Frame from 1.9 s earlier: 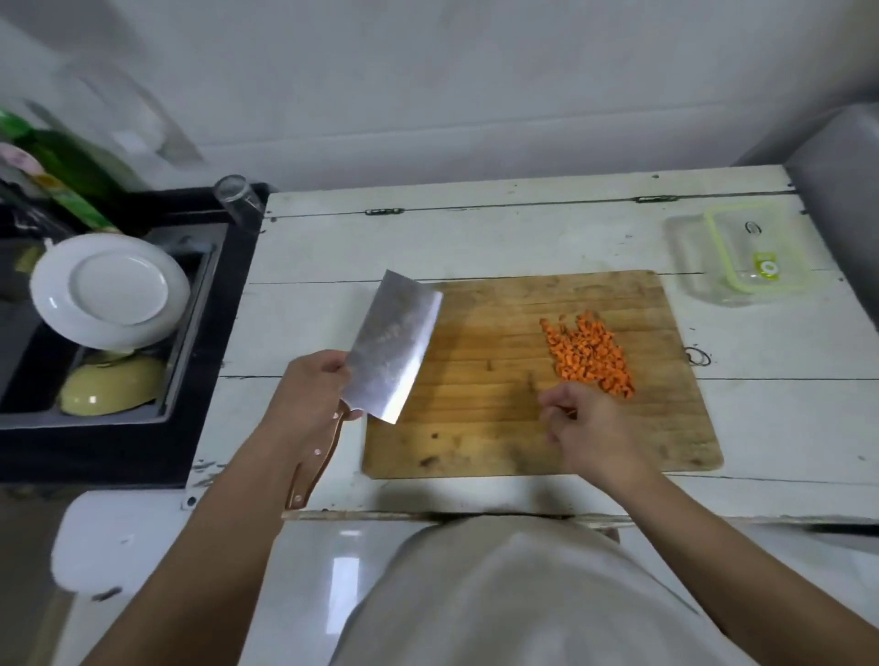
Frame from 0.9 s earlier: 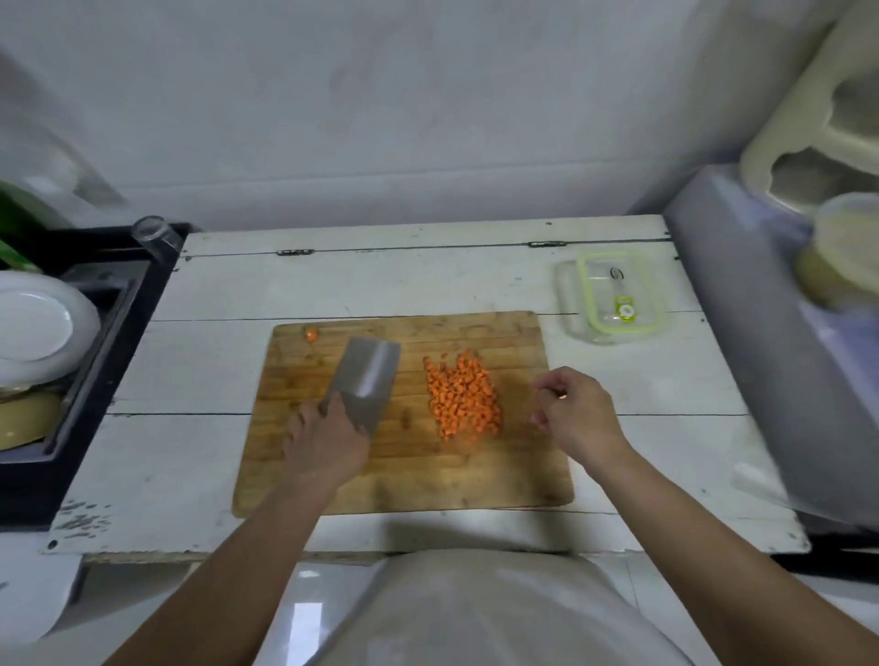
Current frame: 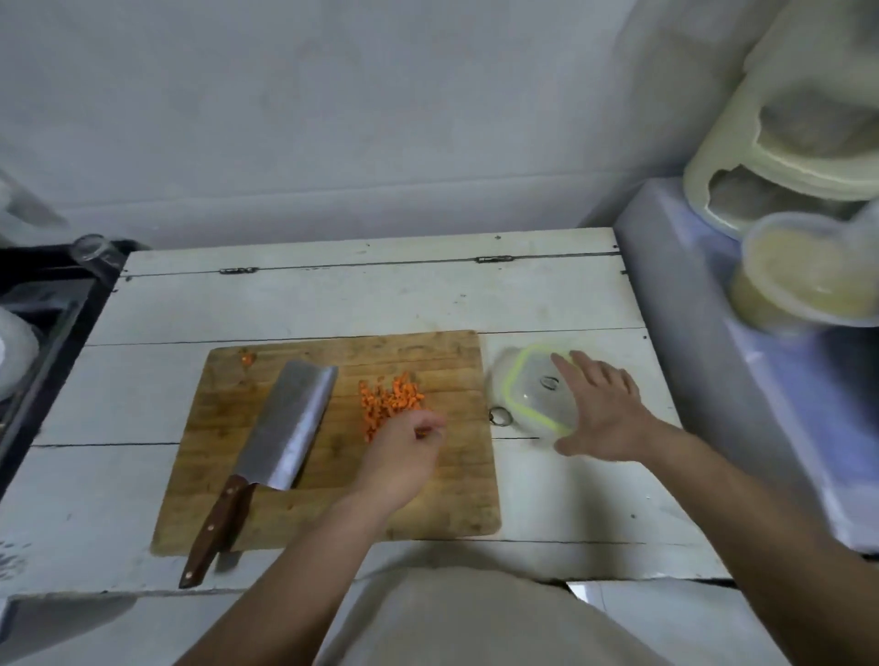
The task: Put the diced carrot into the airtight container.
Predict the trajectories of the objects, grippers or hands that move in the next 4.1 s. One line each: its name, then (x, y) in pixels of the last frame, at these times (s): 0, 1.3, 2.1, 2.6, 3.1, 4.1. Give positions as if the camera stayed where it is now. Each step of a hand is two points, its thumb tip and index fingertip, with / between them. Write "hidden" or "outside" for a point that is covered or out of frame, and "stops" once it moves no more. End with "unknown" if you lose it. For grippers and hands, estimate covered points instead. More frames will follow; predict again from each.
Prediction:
green-rimmed container lid: (545, 391) (566, 430) (570, 446) (569, 438) (572, 420) (571, 324)
clear glass container: (536, 401) (569, 443) (577, 457) (580, 449) stops
left hand: (436, 424)/(448, 413) (529, 443)/(521, 405) (565, 442)/(526, 440) (539, 431)/(534, 445) (543, 403)/(528, 415) (506, 442)/(511, 415)
right hand: (554, 444)/(557, 352) (596, 460)/(591, 476) (610, 433)/(628, 441) (615, 418)/(621, 427) (623, 393)/(623, 410) (590, 384)/(600, 376)

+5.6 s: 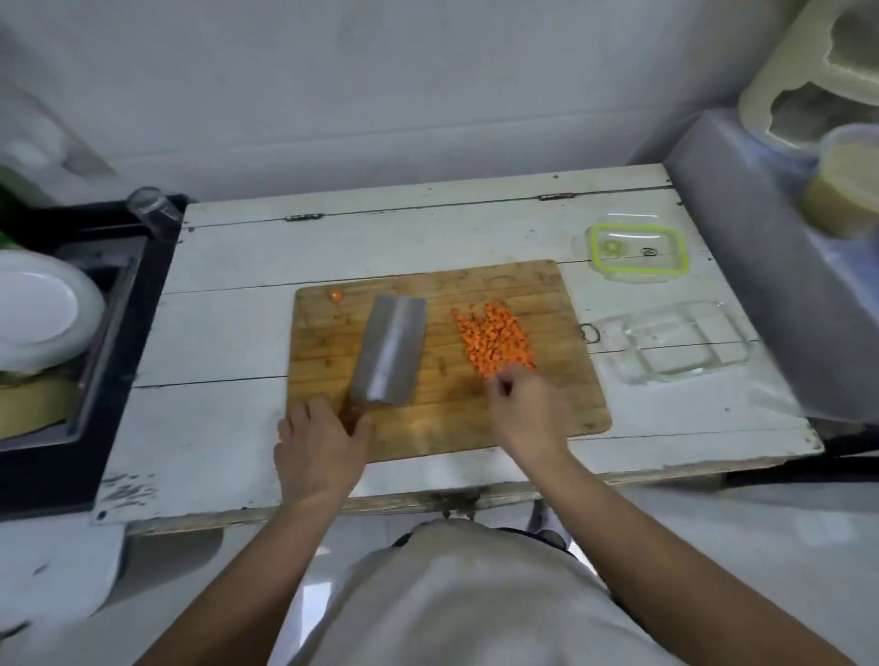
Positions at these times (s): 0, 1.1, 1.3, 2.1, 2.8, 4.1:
cleaver with wooden handle: (380, 378) (569, 435) (550, 423) (522, 403) (698, 376) (786, 359)
pile of diced carrot: (494, 339) (501, 350) (509, 355) (530, 343) (686, 302) (749, 304)
left hand: (361, 416)/(327, 413) (489, 315)/(477, 288) (507, 327)/(501, 297) (538, 337)/(532, 321) (690, 304)/(676, 295) (736, 301)/(736, 308)
right hand: (496, 376)/(492, 392) (587, 463)/(562, 482) (567, 447)/(543, 466) (522, 418)/(499, 432) (684, 411)/(667, 421) (771, 385)/(758, 393)

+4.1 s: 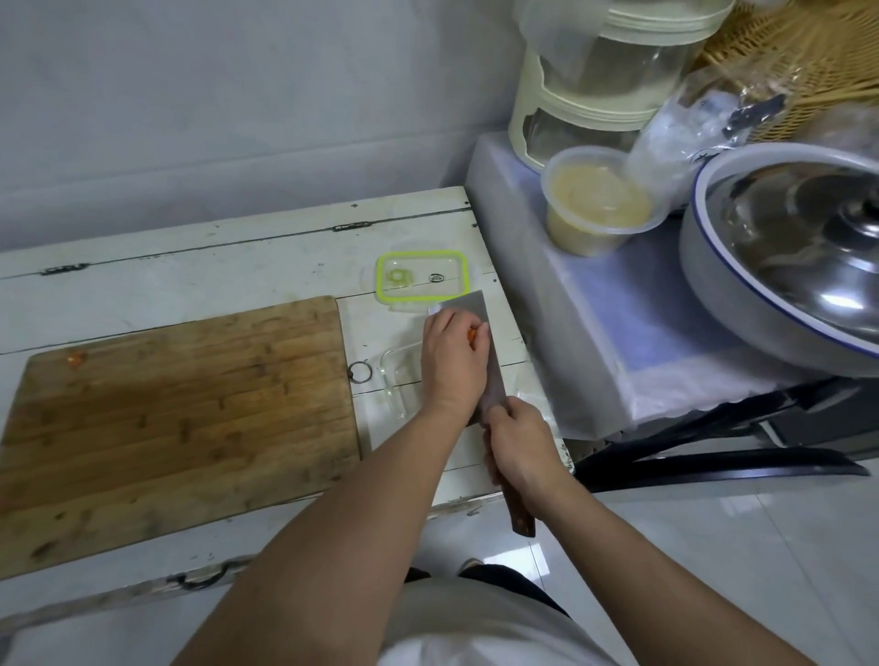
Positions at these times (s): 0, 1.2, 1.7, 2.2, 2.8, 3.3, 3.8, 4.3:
cleaver with wooden handle: (492, 391) (513, 373) (516, 386) (490, 392) (540, 444) (542, 496) (513, 521) (476, 521)
clear glass container: (415, 379) (415, 379) (433, 378) (408, 362) stops
pile of diced carrot: (472, 334) (400, 367) stops
left hand: (478, 328)/(477, 336) (442, 352)/(451, 360) (453, 404)/(443, 400) (405, 375)/(409, 344) (418, 407)/(426, 400) (480, 450)/(471, 421) (404, 434)/(406, 409) (407, 441)/(423, 427)
right hand: (497, 415)/(484, 425) (530, 394)/(519, 404) (536, 411)/(527, 420) (523, 417)/(519, 430) (555, 472)/(552, 492) (557, 529)/(554, 549) (530, 544)/(527, 569) (488, 544)/(491, 567)

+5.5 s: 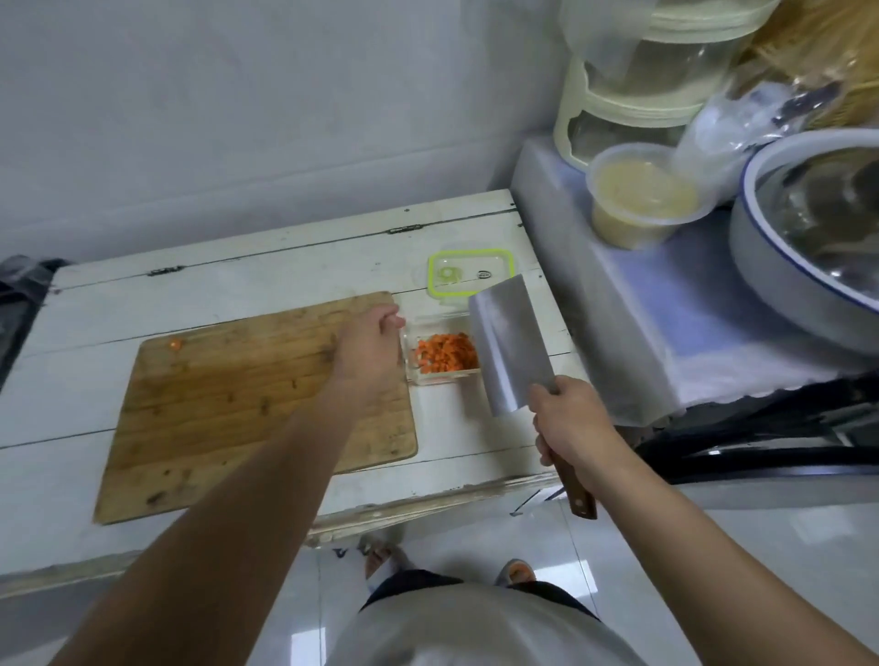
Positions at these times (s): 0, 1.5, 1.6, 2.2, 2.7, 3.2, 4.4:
cleaver with wooden handle: (522, 373) (452, 368) (469, 360) (548, 344) (318, 391) (258, 425) (258, 425)
green-rimmed container lid: (470, 272) (470, 272) (470, 272) (470, 272) (470, 272) (470, 272) (443, 319)
left hand: (384, 320)/(395, 311) (271, 407)/(281, 414) (268, 410)/(280, 417) (420, 329)/(440, 335) (162, 404)/(172, 416) (265, 355)/(275, 371) (366, 328)/(386, 312)
right hand: (538, 392)/(529, 405) (404, 405)/(393, 409) (426, 397)/(417, 405) (537, 374)/(532, 385) (315, 409)/(298, 389) (341, 343)/(330, 328) (492, 305)/(479, 281)

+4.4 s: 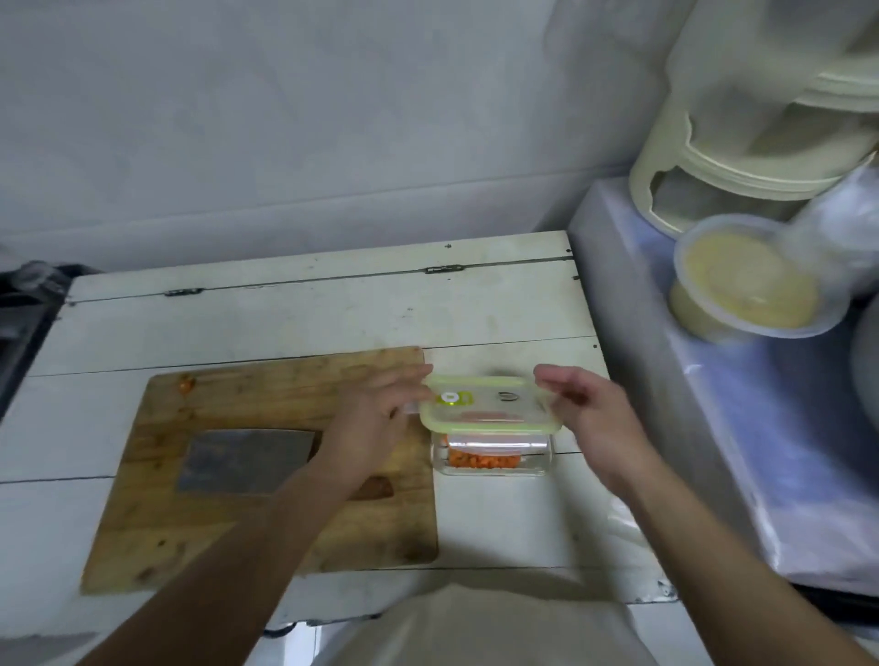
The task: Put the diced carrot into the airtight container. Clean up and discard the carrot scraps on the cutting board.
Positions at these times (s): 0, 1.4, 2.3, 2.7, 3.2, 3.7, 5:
cleaver with wooden handle: (272, 466) (272, 466) (272, 466) (272, 466) (272, 466) (272, 466) (337, 421)
green-rimmed container lid: (489, 404) (494, 443) (499, 431) (502, 428) (509, 415) (490, 282) (458, 293)
clear glass container: (490, 450) (490, 450) (498, 446) (501, 442) (506, 429) (485, 295) (452, 307)
pile of diced carrot: (483, 457) (483, 457) (483, 457) (483, 457) (483, 457) (479, 293) (448, 308)
left hand: (400, 406)/(424, 392) (495, 490)/(488, 384) (456, 447)/(450, 451) (461, 436)/(456, 442) (462, 419)/(452, 411) (348, 415)/(364, 423) (112, 417)/(130, 411)
right hand: (550, 400)/(538, 373) (503, 493)/(494, 381) (543, 444)/(563, 450) (557, 452)/(566, 431) (521, 453)/(523, 401) (515, 325)/(484, 275) (239, 474)/(233, 495)

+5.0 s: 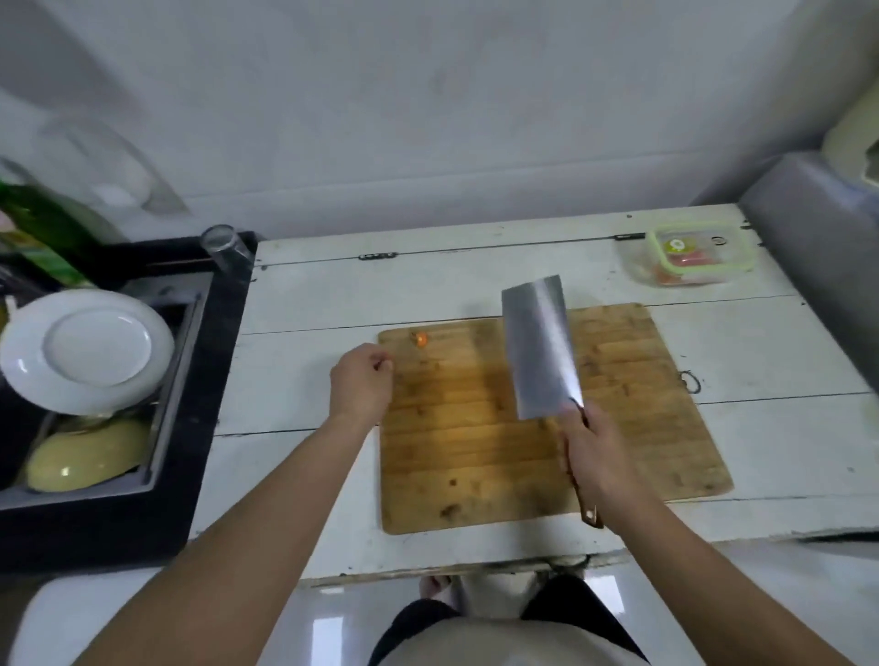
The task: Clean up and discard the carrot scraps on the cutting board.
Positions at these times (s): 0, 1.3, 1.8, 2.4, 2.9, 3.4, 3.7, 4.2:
cleaver with wooden handle: (551, 378) (489, 410) (558, 401) (586, 503) (561, 502) (562, 505) (562, 503) (551, 505)
carrot top scrap: (420, 338) (469, 366) (530, 355) (562, 451) (541, 445) (542, 446) (542, 446) (530, 449)
left hand: (381, 363)/(390, 359) (365, 363)/(380, 353) (411, 359)/(416, 361) (518, 478)/(518, 485) (517, 475)/(520, 481) (484, 466)/(495, 456) (437, 461)/(433, 469) (414, 503)/(424, 488)
right hand: (565, 403)/(556, 425) (498, 435)/(493, 452) (568, 424)/(565, 444) (612, 541)/(607, 569) (580, 533)/(569, 562) (576, 539)/(567, 565) (575, 540)/(567, 562) (565, 545)/(559, 573)

